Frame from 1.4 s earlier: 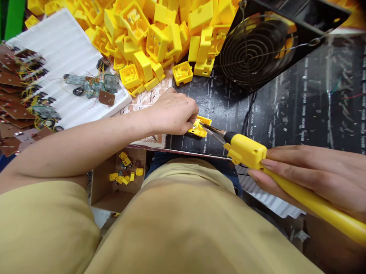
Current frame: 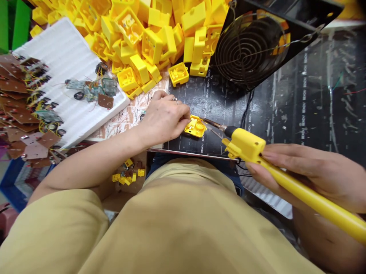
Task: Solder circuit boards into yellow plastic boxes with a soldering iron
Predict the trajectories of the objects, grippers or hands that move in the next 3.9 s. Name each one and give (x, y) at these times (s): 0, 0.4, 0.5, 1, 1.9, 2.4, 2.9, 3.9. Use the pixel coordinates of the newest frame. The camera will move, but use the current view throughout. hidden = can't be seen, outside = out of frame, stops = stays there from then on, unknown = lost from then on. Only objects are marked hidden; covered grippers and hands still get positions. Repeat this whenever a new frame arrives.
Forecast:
yellow soldering iron: hidden hidden (263, 176) (278, 174) (275, 172) hidden hidden (289, 167)

